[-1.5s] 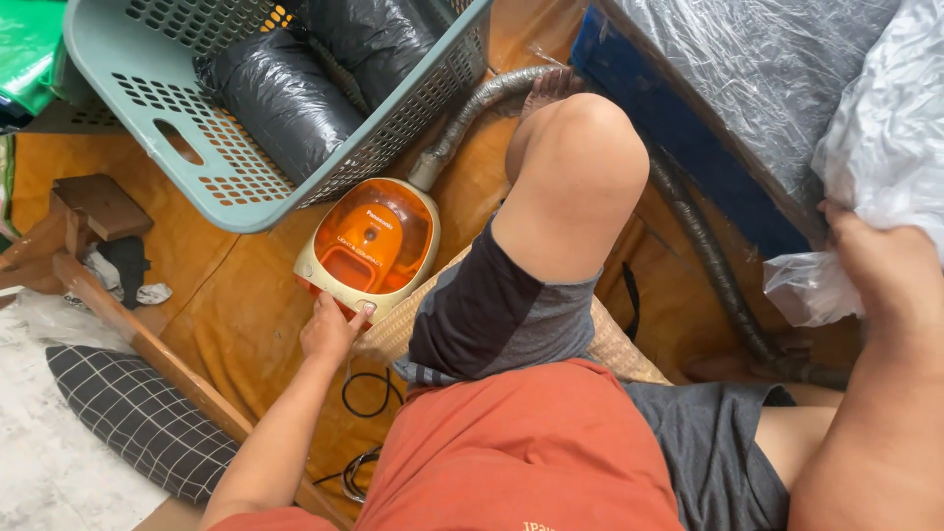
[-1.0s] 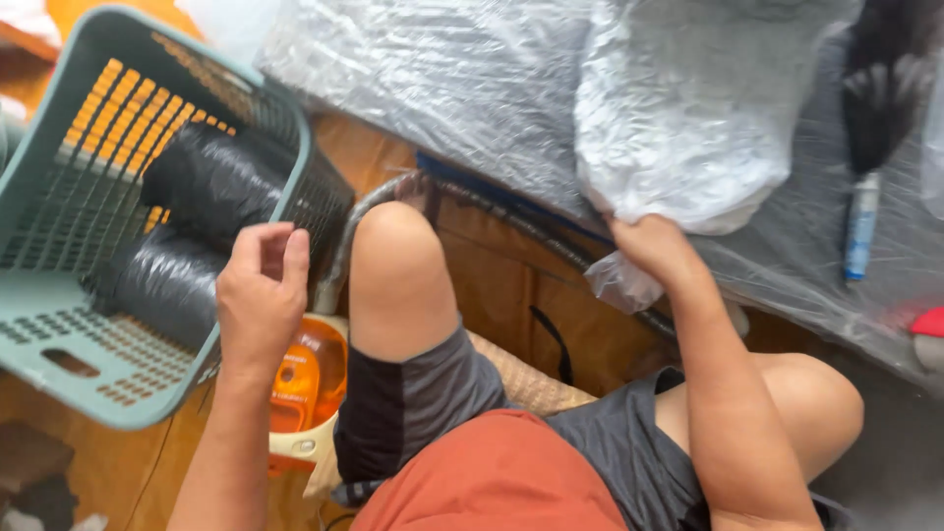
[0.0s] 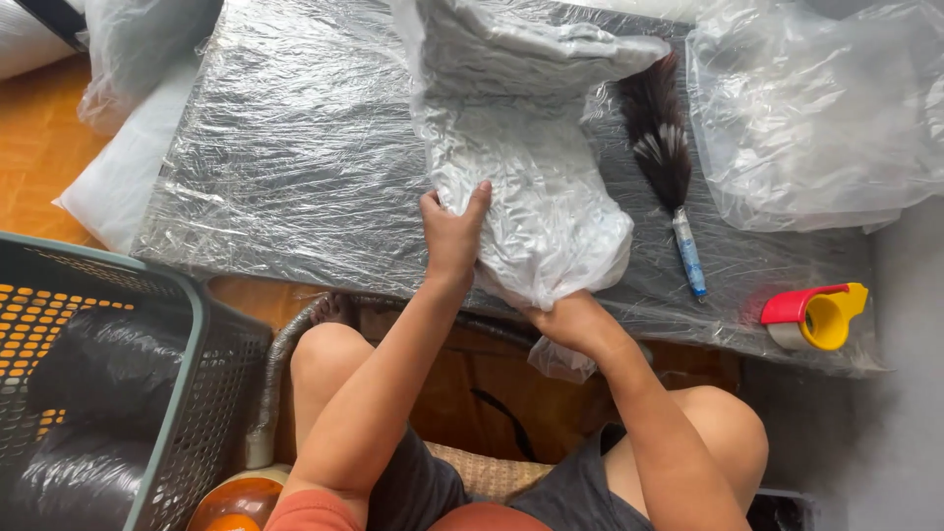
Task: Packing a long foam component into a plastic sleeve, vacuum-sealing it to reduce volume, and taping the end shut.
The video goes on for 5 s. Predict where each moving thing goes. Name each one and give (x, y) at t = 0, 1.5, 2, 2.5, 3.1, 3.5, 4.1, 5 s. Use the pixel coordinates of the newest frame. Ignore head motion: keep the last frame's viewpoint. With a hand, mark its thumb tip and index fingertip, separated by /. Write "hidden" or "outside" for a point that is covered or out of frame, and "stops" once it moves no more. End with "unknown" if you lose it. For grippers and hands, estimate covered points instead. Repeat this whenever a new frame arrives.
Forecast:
white foam in clear plastic sleeve: (516, 148) (656, 108) (538, 142) (535, 148) (542, 141) (539, 143) (545, 147) (553, 142)
left hand: (492, 183)/(450, 190) (689, 354)/(678, 240) (599, 302)/(613, 220) (487, 208)/(429, 211) (519, 195)/(492, 208) (511, 283)/(493, 287) (532, 316)/(519, 304) (519, 313)/(520, 313)
right hand: (510, 297)/(521, 279) (543, 315)/(557, 311) (505, 303)/(512, 290) (493, 299)/(510, 277) (475, 277)/(497, 290) (486, 266)/(489, 287) (530, 261)/(507, 278) (526, 299)/(520, 319)

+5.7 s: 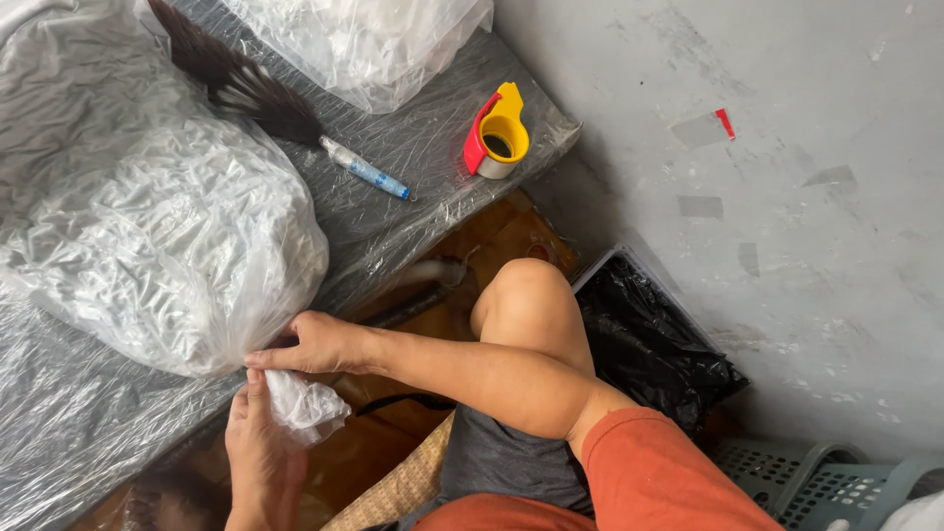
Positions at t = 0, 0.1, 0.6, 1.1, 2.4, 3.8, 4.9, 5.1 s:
white foam in clear plastic sleeve: (133, 199) (137, 193) (121, 186) (119, 197) (108, 225) (104, 229) (105, 251) (97, 248)
red and yellow tape dispenser: (497, 134) (497, 134) (497, 134) (497, 134) (459, 147) (326, 315) (330, 341) (335, 337)
left hand: (249, 370)/(270, 377) (251, 373)/(259, 382) (294, 383)/(247, 374) (280, 368)/(269, 372) (265, 372)/(290, 365) (293, 365)/(306, 357) (253, 366)/(300, 353) (251, 363)/(297, 347)
right hand: (245, 362)/(259, 367) (248, 361)/(266, 368) (246, 363)/(267, 366) (254, 368)/(268, 384) (468, 152)/(469, 148) (336, 296)/(351, 313) (338, 337)/(366, 335) (344, 331)/(372, 327)

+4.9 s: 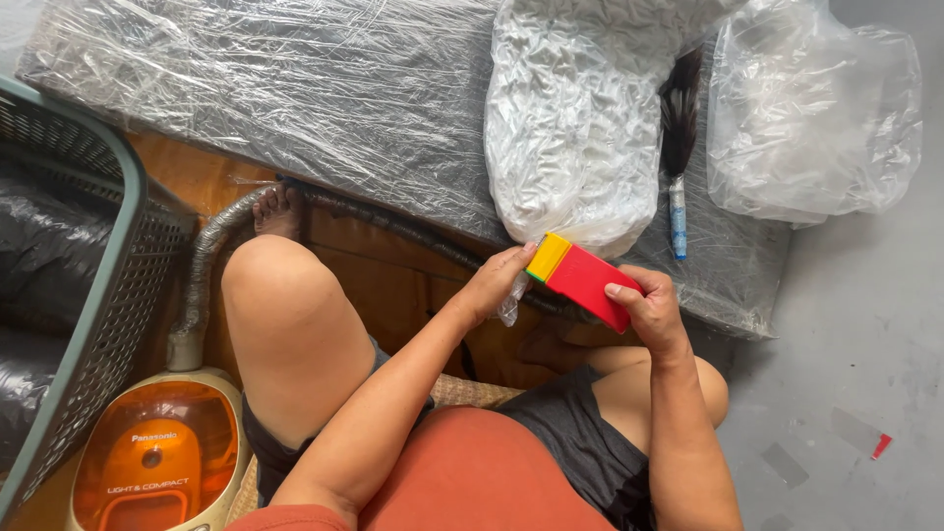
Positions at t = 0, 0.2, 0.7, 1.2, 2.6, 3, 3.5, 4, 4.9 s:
white foam in clear plastic sleeve: (578, 96) (579, 91) (579, 94) (577, 94) (579, 118) (576, 127) stops
red and yellow tape dispenser: (584, 280) (585, 281) (590, 277) (594, 275) (613, 316) (630, 341) (628, 354) (585, 337) (740, 289)
left hand: (541, 241)/(552, 262) (545, 238)/(556, 258) (537, 241)/(538, 275) (536, 237)/(539, 275) (540, 252)/(517, 271) (537, 255)/(515, 272) (536, 254)/(513, 275) (540, 257)/(514, 271) (533, 255)/(505, 270)
right hand: (605, 287)/(612, 304) (609, 288)/(618, 304) (628, 289)/(621, 298) (635, 287)/(631, 302) (630, 318)/(637, 341) (651, 348)/(658, 372) (642, 362)/(652, 377) (590, 340)/(598, 363) (746, 296)/(742, 318)

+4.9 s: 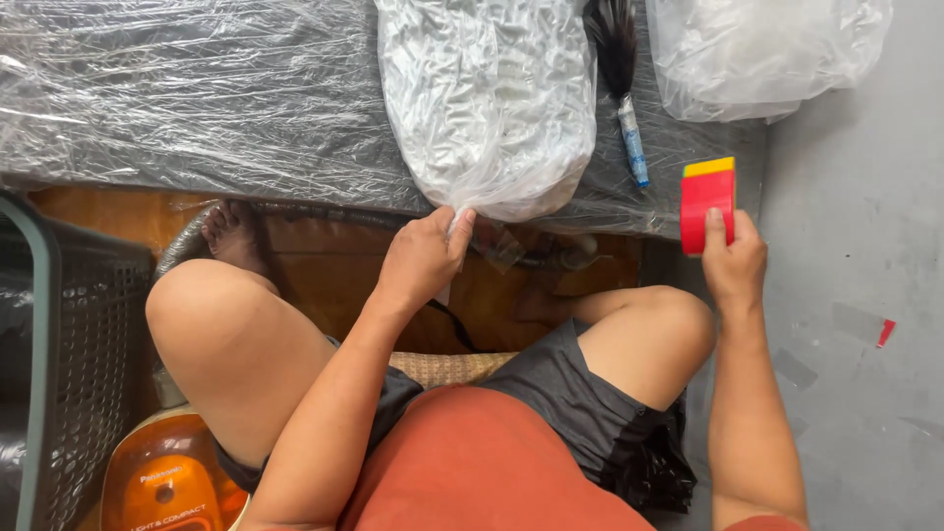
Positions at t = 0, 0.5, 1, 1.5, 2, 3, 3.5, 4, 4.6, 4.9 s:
red and yellow tape dispenser: (708, 205) (705, 185) stops
strip of clear tape: (496, 242) (499, 242) (495, 239) (490, 244) (470, 240) (413, 243) (415, 243) (437, 241) (470, 239) (491, 239)
left hand: (472, 220)/(452, 241) (471, 215)/(454, 251) (477, 216)/(470, 246) (475, 217)/(471, 249) (455, 229)/(445, 256) (446, 223)/(465, 235) (457, 227)/(471, 237) (458, 220)/(467, 228) (481, 230)/(483, 231) (484, 239)/(483, 238)
right hand: (716, 211)/(717, 235) (693, 200)/(718, 189) (516, 238)/(508, 242) (505, 261)/(496, 262) (459, 241)/(454, 238) (431, 263)/(434, 270) (493, 275)/(511, 289) (427, 243)/(426, 241) (469, 251)/(474, 245) (510, 234)/(512, 226)

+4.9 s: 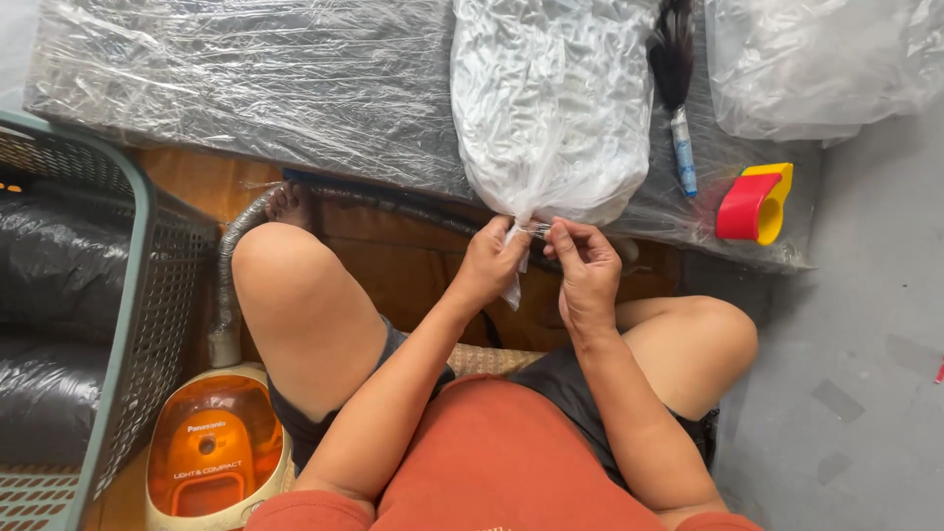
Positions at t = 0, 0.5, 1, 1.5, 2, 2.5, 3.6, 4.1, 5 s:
white foam in clear plastic sleeve: (552, 81) (557, 93) (555, 101) (555, 104) stops
strip of clear tape: (537, 230) (537, 233) (528, 242) (534, 252) (535, 249) (533, 250) (537, 249) stops
left hand: (530, 229)/(528, 229) (533, 239)/(527, 235) (527, 244)/(515, 247) (521, 242)/(513, 249) (523, 243)/(514, 250) (523, 244)/(513, 249) (528, 244)/(516, 249) (530, 241)/(522, 251) (532, 237)/(529, 254)
right hand: (556, 226)/(558, 219) (544, 231)/(541, 234) (537, 249)/(531, 246) (545, 261)/(559, 256) (546, 258)/(546, 244) (545, 255)/(541, 250) (552, 255)/(547, 255) (557, 255)/(554, 252) (556, 253)/(561, 234)

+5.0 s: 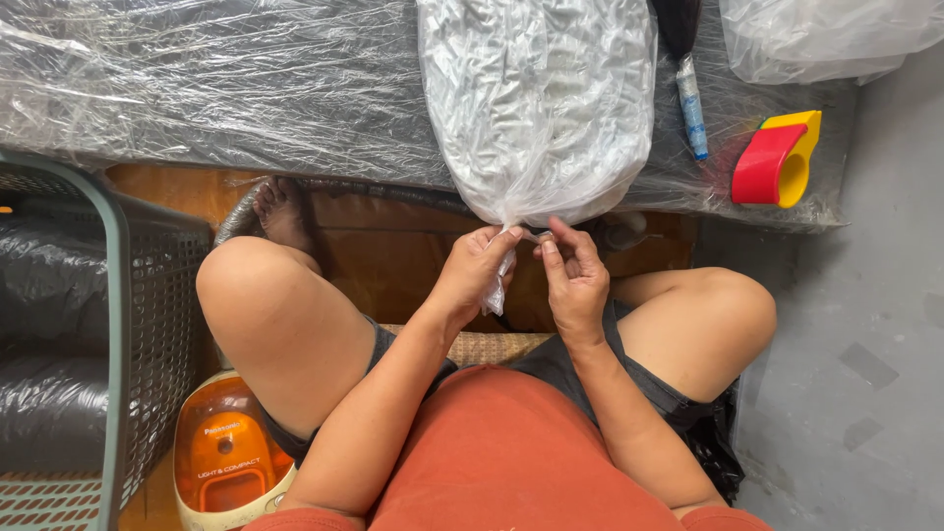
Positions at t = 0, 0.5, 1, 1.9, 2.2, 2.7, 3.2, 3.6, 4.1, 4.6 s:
white foam in clear plastic sleeve: (537, 81) (535, 79) (536, 80) (538, 83) (536, 84) (534, 84) (533, 81) (536, 83) (536, 65) (539, 31)
right hand: (547, 242)/(552, 221) (546, 245)/(554, 223) (549, 243)/(565, 229) (551, 240)/(572, 232) (550, 243)/(565, 228) (578, 252)/(578, 238) (538, 237)/(532, 247) (526, 238)/(523, 242) (493, 232)/(484, 222) (509, 231)/(499, 229)

